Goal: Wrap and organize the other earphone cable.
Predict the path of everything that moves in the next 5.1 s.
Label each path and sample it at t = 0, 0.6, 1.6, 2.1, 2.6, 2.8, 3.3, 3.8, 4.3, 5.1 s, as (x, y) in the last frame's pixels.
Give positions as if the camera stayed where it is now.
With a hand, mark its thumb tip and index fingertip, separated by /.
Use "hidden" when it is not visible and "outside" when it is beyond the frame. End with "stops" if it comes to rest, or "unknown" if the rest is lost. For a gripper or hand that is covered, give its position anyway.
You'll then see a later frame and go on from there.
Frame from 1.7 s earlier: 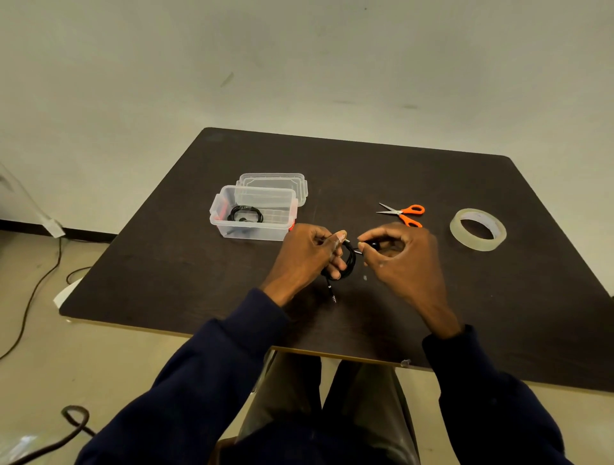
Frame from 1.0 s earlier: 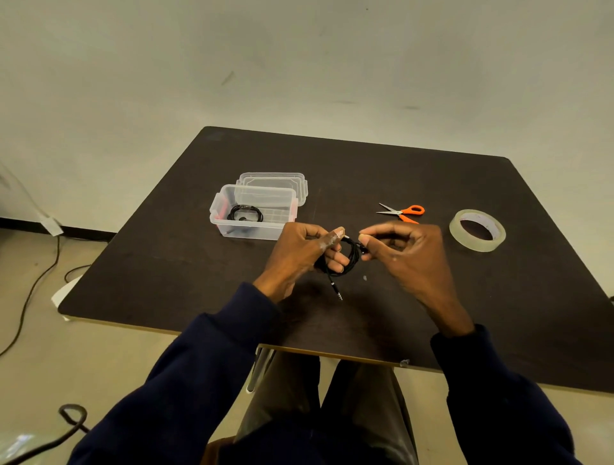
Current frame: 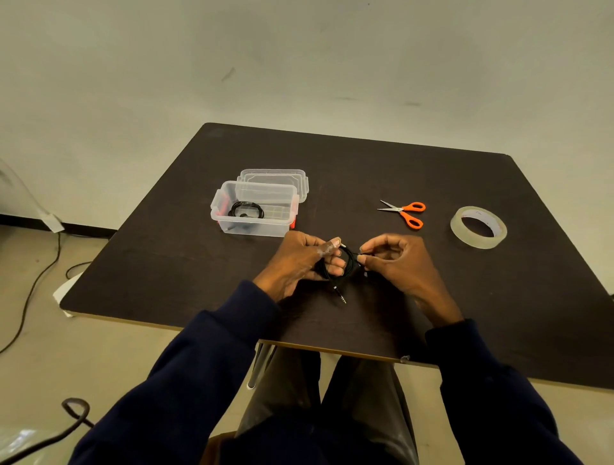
black coiled earphone cable: (342, 265) (341, 270) (334, 265) (337, 264) (338, 257) (336, 256) (340, 256) (334, 259) (340, 258) (349, 245)
left hand: (339, 240)/(340, 254) (337, 246)/(339, 259) (336, 243)/(339, 256) (336, 239)/(339, 254) (332, 238)/(335, 249) (332, 237)/(333, 248) (334, 240)/(337, 251) (332, 240)/(336, 251) (333, 237)/(338, 251) (334, 236)/(340, 240)
right hand: (361, 259)/(363, 251) (329, 294)/(339, 276) (348, 277)/(341, 263) (337, 282)/(344, 261) (358, 277)/(357, 262) (360, 282)/(357, 272) (358, 264)/(350, 255) (341, 266)/(339, 256) (345, 275)/(346, 261) (364, 269)/(371, 265)

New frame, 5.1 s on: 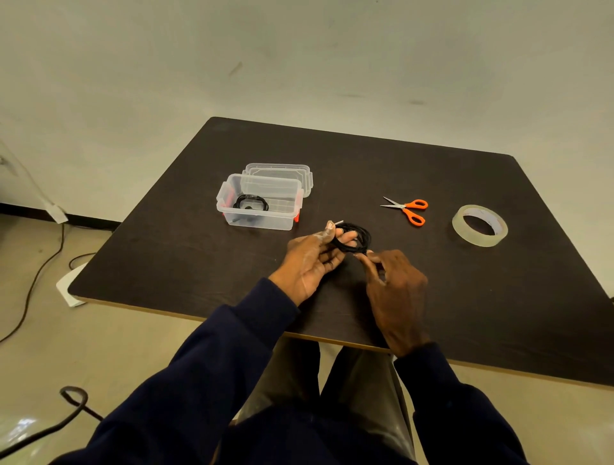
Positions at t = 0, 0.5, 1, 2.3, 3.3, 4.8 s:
black coiled earphone cable: (351, 239) (351, 244) (348, 252) (347, 255) (350, 260) (351, 259)
left hand: (336, 230)/(343, 233) (336, 229)/(346, 234) (341, 237)/(350, 241) (338, 234)/(346, 245) (342, 243)/(339, 247) (335, 269)/(333, 246)
right hand: (366, 262)/(373, 258) (352, 267)/(350, 284) (338, 286)/(336, 308) (355, 254)/(350, 252) (354, 256)/(358, 257) (401, 246)/(398, 235)

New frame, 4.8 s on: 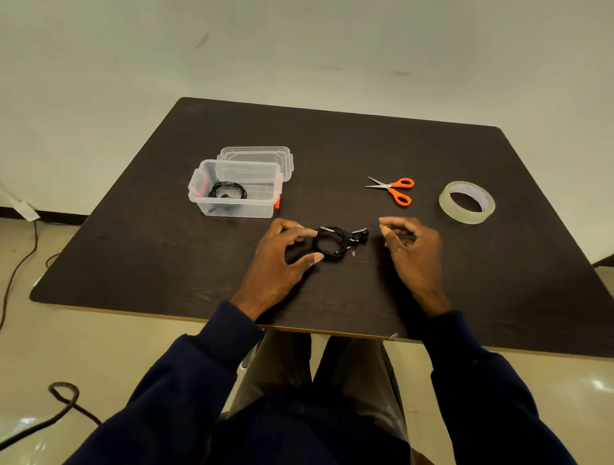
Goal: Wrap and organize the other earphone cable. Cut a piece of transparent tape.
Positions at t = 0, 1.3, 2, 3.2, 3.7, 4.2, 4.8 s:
roll of transparent tape: (467, 202) (406, 220) (358, 207) (381, 201) (387, 204) (351, 194) (336, 185)
left hand: (319, 257)/(317, 233) (375, 231)/(389, 184) (333, 211)/(342, 191) (336, 167)/(337, 171) (359, 175)/(345, 165) (356, 155)/(352, 132) (336, 154)/(335, 132)
right hand: (387, 228)/(383, 217) (402, 230)/(404, 211) (355, 227)/(359, 200) (367, 217)/(373, 218) (373, 200)/(382, 216) (380, 189)/(371, 182) (398, 200)/(397, 188)

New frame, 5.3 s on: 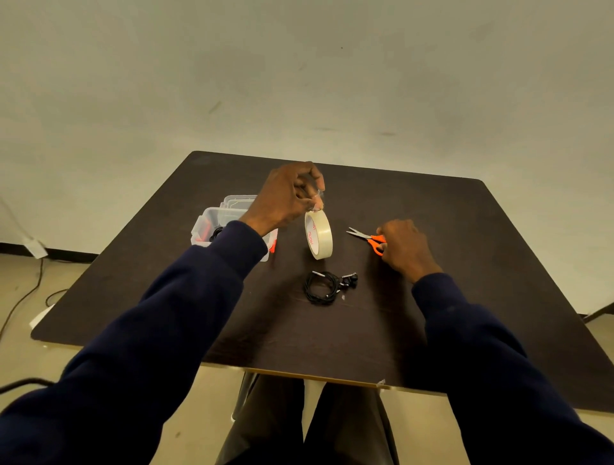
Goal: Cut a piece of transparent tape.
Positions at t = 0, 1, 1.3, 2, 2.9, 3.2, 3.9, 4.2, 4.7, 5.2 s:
orange-handled scissors: (371, 240) (379, 256) (370, 253) (367, 256) (368, 239) (353, 225) (350, 223) (353, 226) (342, 218) (338, 215)
right hand: (383, 248)/(384, 236) (388, 258)/(369, 242) (372, 253)/(372, 246) (386, 261)/(376, 247) (385, 249)/(371, 233) (369, 233)/(355, 215) (360, 233)/(354, 213) (359, 244)/(358, 217) (345, 227)/(348, 208) (344, 222)/(340, 208)

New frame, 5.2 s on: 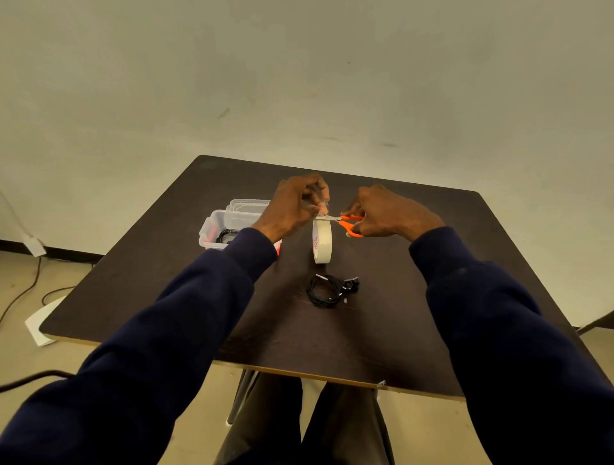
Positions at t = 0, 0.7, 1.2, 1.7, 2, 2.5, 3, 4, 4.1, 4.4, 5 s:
roll of transparent tape: (321, 241) (322, 240) (323, 239) (324, 237) (324, 237) (323, 238) (324, 237) (334, 240) (340, 241) (353, 237) (405, 245)
orange-handled scissors: (343, 221) (346, 218) (349, 217) (379, 248) (374, 251) (389, 255) stops
piece of transparent tape: hidden hidden (322, 200) (319, 196) (322, 196) (320, 195) (308, 191) (292, 204) (294, 200) (305, 198) (328, 209)
left hand: (323, 209)/(324, 199) (323, 209)/(325, 198) (323, 207)/(322, 193) (328, 217)/(319, 187) (326, 216)/(321, 187) (327, 215)/(321, 188) (320, 212)/(312, 185) (324, 211)/(301, 199) (328, 195)/(305, 194) (330, 186)/(322, 194) (333, 214)/(321, 202)
right hand: (348, 227)/(344, 214) (352, 225)/(348, 211) (360, 227)/(351, 214) (383, 260)/(395, 250) (384, 253)/(385, 242) (319, 243)/(326, 232) (318, 229)/(323, 234) (331, 241)/(333, 240) (339, 240)/(339, 238) (358, 235)/(356, 230) (418, 231)/(408, 243)

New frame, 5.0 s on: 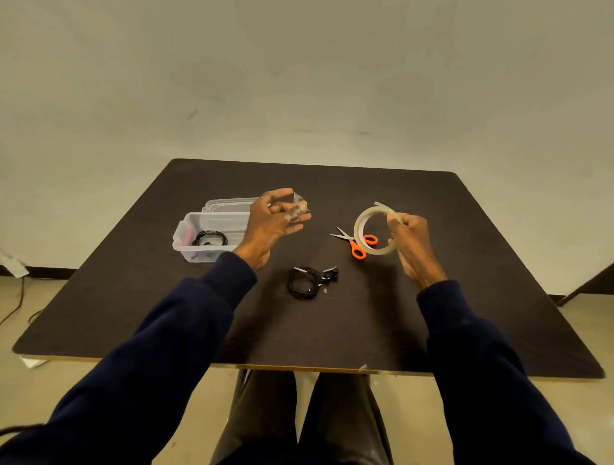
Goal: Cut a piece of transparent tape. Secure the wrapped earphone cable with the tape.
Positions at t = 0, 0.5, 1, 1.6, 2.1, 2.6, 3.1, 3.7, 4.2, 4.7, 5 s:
roll of transparent tape: (378, 230) (419, 246) stops
piece of transparent tape: (298, 201) (320, 220) (294, 223) (283, 228) (284, 228) (288, 223) (294, 226) (299, 225) (302, 234) (300, 242) (300, 248)
left hand: (304, 206)/(292, 195) (312, 217)/(314, 217) (293, 222)/(297, 222) (279, 223)/(283, 225) (278, 233)/(287, 228) (282, 229)/(295, 213) (287, 229)/(294, 225) (288, 222)/(292, 222) (286, 233)/(290, 234) (289, 244)/(291, 245) (282, 258)/(275, 245)
right hand: (390, 215)/(383, 227) (430, 235)/(443, 241) (302, 229)/(303, 233) (289, 231)/(293, 234) (294, 235)/(293, 233) (296, 231)/(296, 228) (300, 230)/(299, 229) (311, 225)/(308, 225) (319, 233)/(316, 235) (305, 240)/(313, 235) (307, 244)/(313, 227)

